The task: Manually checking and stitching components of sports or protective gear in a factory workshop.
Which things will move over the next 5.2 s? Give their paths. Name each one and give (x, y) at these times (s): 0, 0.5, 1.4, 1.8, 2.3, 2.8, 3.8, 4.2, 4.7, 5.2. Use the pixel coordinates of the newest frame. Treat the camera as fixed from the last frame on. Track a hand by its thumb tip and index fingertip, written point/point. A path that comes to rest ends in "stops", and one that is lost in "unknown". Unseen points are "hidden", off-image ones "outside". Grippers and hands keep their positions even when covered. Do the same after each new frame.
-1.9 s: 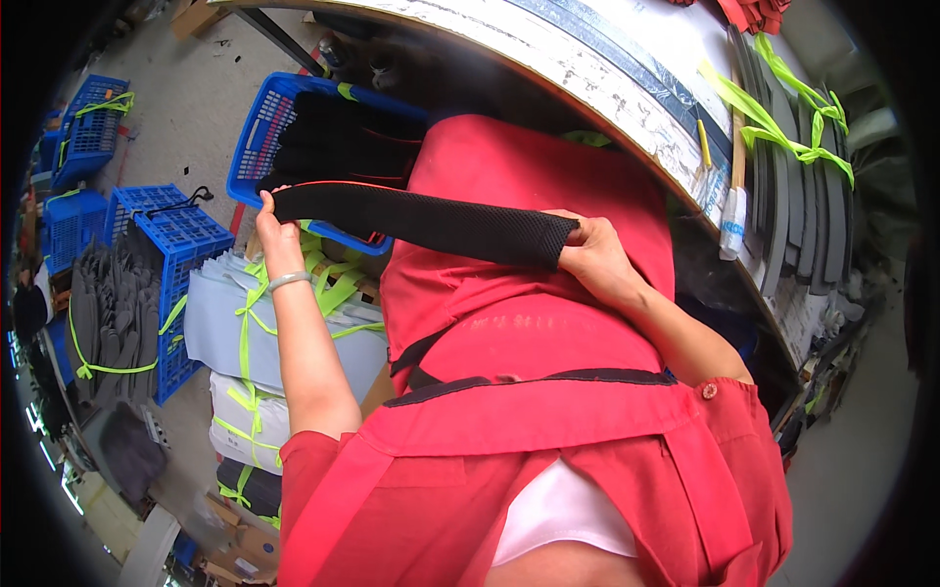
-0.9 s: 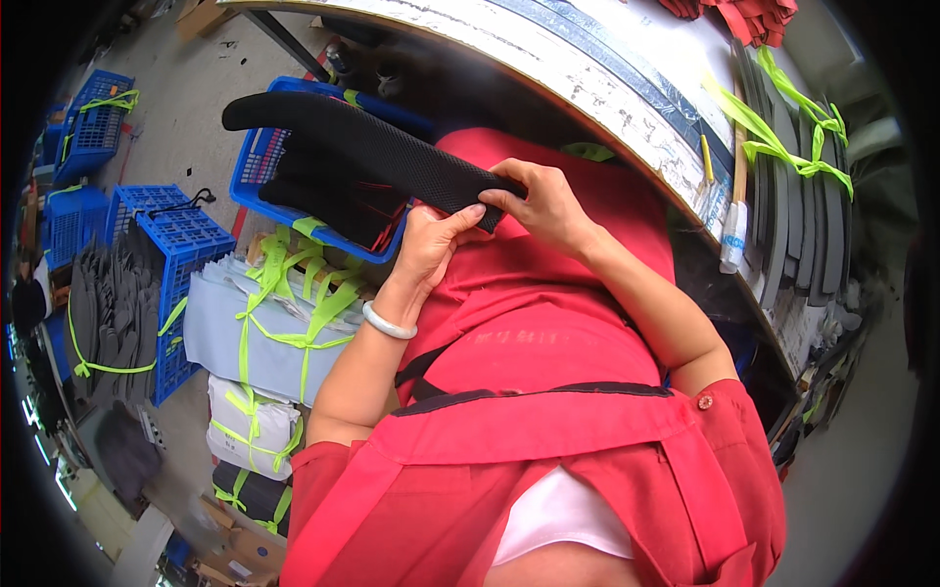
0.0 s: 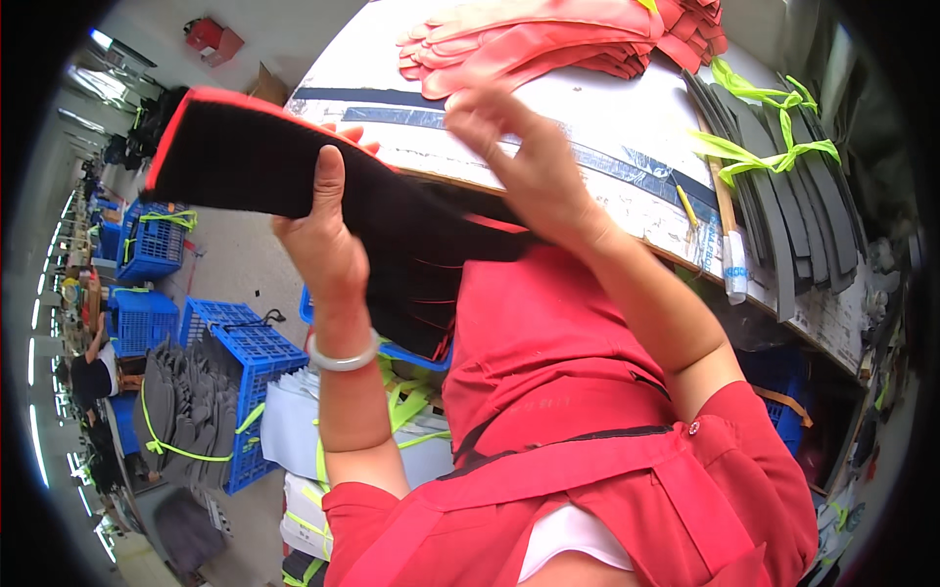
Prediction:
black mesh padded strap: (352, 183) (522, 274) (555, 307) (559, 318) (597, 273) (490, 173) (470, 183) (471, 188) (458, 194) (398, 278)
left hand: (350, 156)/(356, 143) (488, 258)/(480, 238) (484, 275)/(479, 258) (485, 276)/(487, 269) (436, 291)/(437, 290) (510, 269)/(517, 266) (490, 227)/(498, 238) (452, 142)/(422, 119) (358, 133)/(323, 134) (448, 309)/(452, 309)
right hand: (446, 139)/(449, 93) (497, 236)/(503, 237) (491, 252)/(501, 255) (494, 255)/(500, 262) (502, 276)/(513, 265) (514, 247)/(523, 240) (534, 230)/(535, 249) (535, 236)/(538, 251) (541, 268)/(542, 274) (487, 289)/(483, 282)

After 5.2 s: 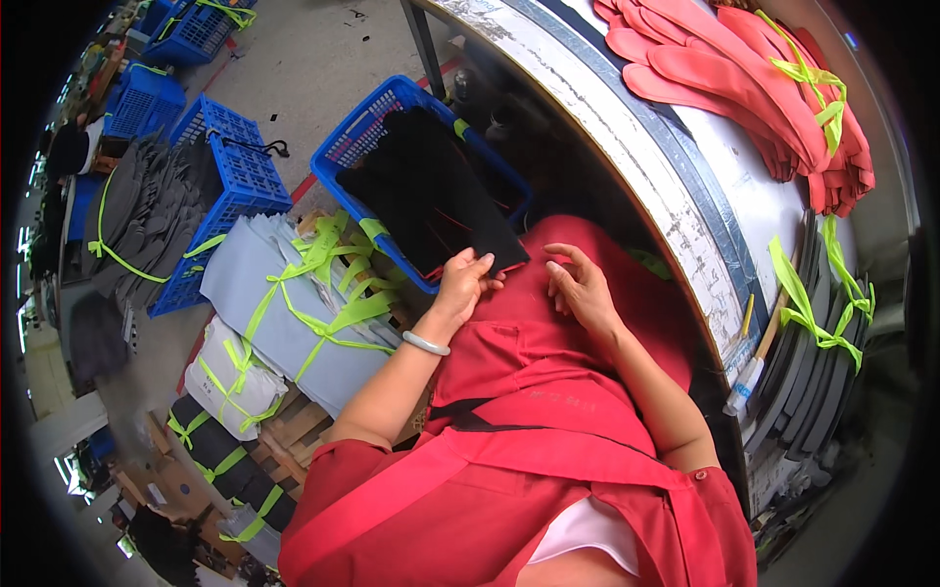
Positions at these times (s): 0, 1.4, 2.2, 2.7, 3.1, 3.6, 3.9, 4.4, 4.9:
loose pile of red fabric sleeves: (712, 81) (704, 70) (705, 81) (658, 90) (669, 127) (673, 111) (686, 133) stops
red and black fabric strap sleeve: hidden hidden hidden (727, 94) (733, 126) (766, 115) (796, 184) (656, 300) (631, 274)
gray foam strip: hidden hidden hidden hidden hidden hidden hidden (789, 391) (804, 363)
left hand: (492, 253)/(494, 254) (502, 254)/(507, 248) (494, 212)/(494, 200) (611, 240)/(618, 230) (700, 217)/(686, 193) (723, 220)/(712, 226) (702, 245)/(699, 240) (586, 143)/(639, 170) (604, 145)/(616, 149)
right hand: (552, 264)/(547, 254) (780, 163)/(780, 163) (811, 149)/(812, 141) (739, 104)/(735, 119) (740, 147)/(738, 152) (777, 105)/(780, 92) (814, 171)/(822, 142) (671, 328)/(668, 313) (767, 400)/(780, 395)

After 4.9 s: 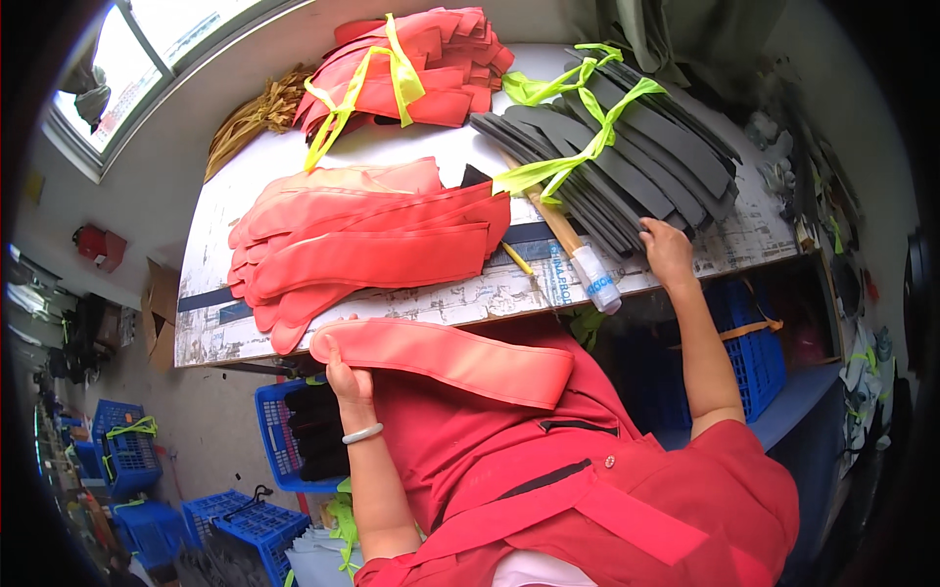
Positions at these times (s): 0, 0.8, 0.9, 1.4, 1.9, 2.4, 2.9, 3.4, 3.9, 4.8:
red and black fabric strap sleeve: (444, 352) (444, 351) (445, 350) (442, 349) (436, 370) (413, 406) (401, 415) (362, 373) (393, 369) (402, 381)
gray foam strip: (614, 179) (614, 184) (620, 201) (638, 185) (466, 361) (456, 408) (438, 430) (440, 429) (460, 432) (460, 436)
left hand: (326, 335)/(340, 319) (324, 334)/(342, 318) (325, 332)/(344, 317) (327, 331)/(343, 318) (305, 363)/(318, 341) (344, 383)/(352, 367) (333, 411)/(351, 380) (340, 414)/(359, 383) (353, 408)/(370, 397) (393, 424)/(404, 413)
right hand: (643, 236)/(645, 216) (647, 249)/(650, 227) (659, 251)/(661, 232) (730, 256)/(724, 237) (578, 367)/(556, 346) (393, 376)/(400, 362) (373, 394)/(388, 377) (367, 396)/(388, 378) (384, 417)/(396, 402) (395, 438)/(409, 424)

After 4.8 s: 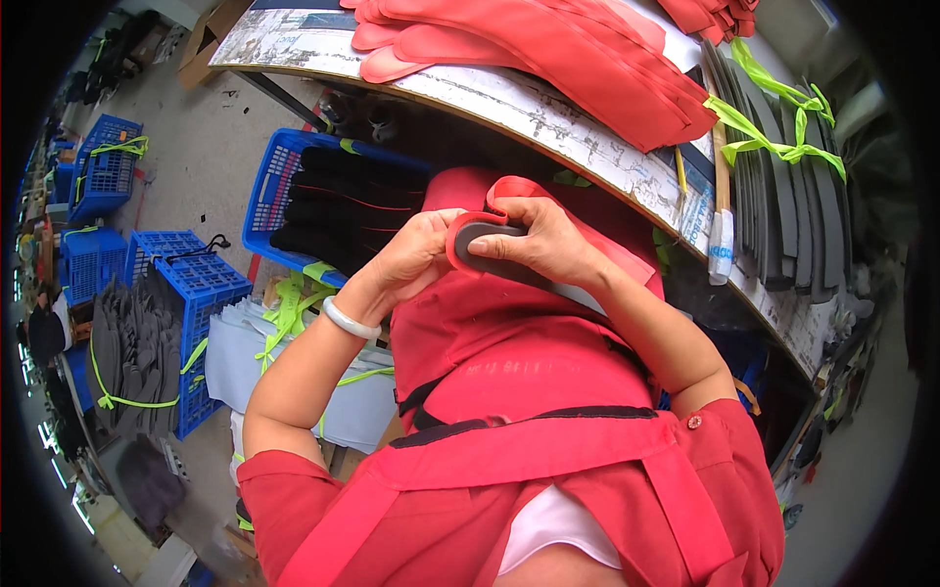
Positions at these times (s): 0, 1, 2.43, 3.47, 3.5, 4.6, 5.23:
red and black fabric strap sleeve: (521, 191) (553, 186) (427, 162) (402, 158) (405, 157) (396, 156) (405, 154)
gray foam strip: (576, 296) (613, 275) (568, 312) (559, 295) (558, 297) (497, 251) (490, 245)
left hand: (474, 230)/(490, 226) (491, 194)/(490, 192) (450, 145)/(471, 140) (467, 160)/(484, 160) (465, 161)/(484, 162) (468, 176)/(476, 161) (466, 172)/(474, 162)
right hand: (473, 249)/(491, 243) (496, 203)/(511, 194) (487, 235)/(475, 177) (499, 237)/(472, 200) (499, 241)/(473, 204) (496, 253)/(474, 215) (494, 247)/(477, 215)

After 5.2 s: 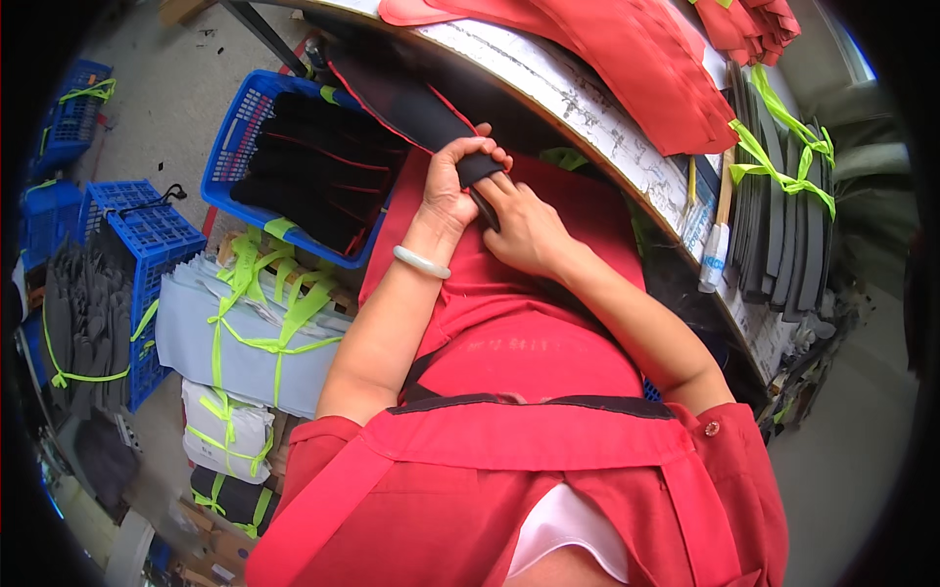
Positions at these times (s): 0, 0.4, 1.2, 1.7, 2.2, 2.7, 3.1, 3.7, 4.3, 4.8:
red and black fabric strap sleeve: (411, 106) (420, 111) (423, 112) (418, 104) (430, 108) (436, 112) (441, 109) (444, 113) (449, 109) (448, 119)
gray foam strip: (492, 220) (500, 222) (478, 191) (496, 206) (492, 202) (480, 202) (489, 204) (474, 192) (480, 191) (470, 173)
left hand: (479, 137)/(486, 127) (474, 125)/(489, 126) (471, 123)/(479, 124) (465, 119)/(482, 122) (482, 132)/(490, 130) stops
right hand: (497, 223)/(481, 186) (497, 215)/(479, 182) (492, 202)/(473, 173) (500, 212)/(474, 167) (502, 216)/(483, 181) (493, 212)/(475, 178) (501, 217)/(479, 181) (497, 213)/(476, 171) (499, 221)/(480, 179) (492, 216)/(482, 192)

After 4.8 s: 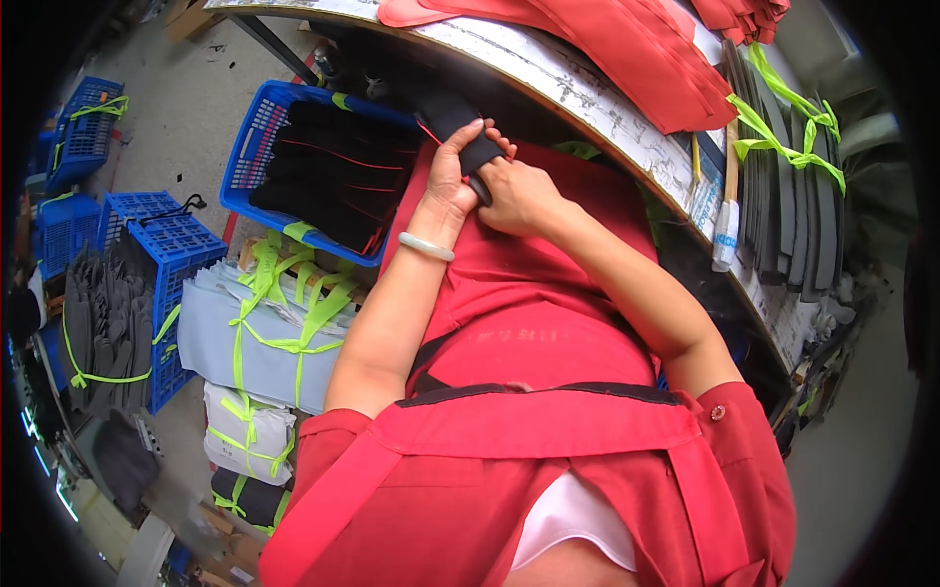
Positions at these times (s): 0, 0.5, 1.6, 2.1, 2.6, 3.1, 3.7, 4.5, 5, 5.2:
red and black fabric strap sleeve: (448, 114) (443, 112) (451, 118) (444, 116) (358, 88) (542, 43) (456, 82) (348, 107) (341, 109) (349, 122)
gray foam strip: (473, 164) (470, 144) (455, 127) (444, 116) hidden hidden hidden hidden hidden hidden
left hand: (478, 123)/(487, 122) (472, 123)/(485, 120) (479, 130)/(487, 123) (467, 122)/(489, 119) (439, 152)/(452, 142) (535, 267)/(541, 295) (488, 190)/(496, 186) (444, 166)/(448, 157) (444, 173)/(449, 162) (478, 204)/(482, 186)
right hand: (497, 205)/(487, 182) (515, 217)/(495, 188) (512, 196)/(494, 180) (504, 180)/(486, 170) (484, 179)/(470, 159) (510, 35)/(490, 54) (452, 104)/(443, 102) (472, 229)/(468, 222) (490, 168)/(484, 185) (481, 177)/(486, 174)

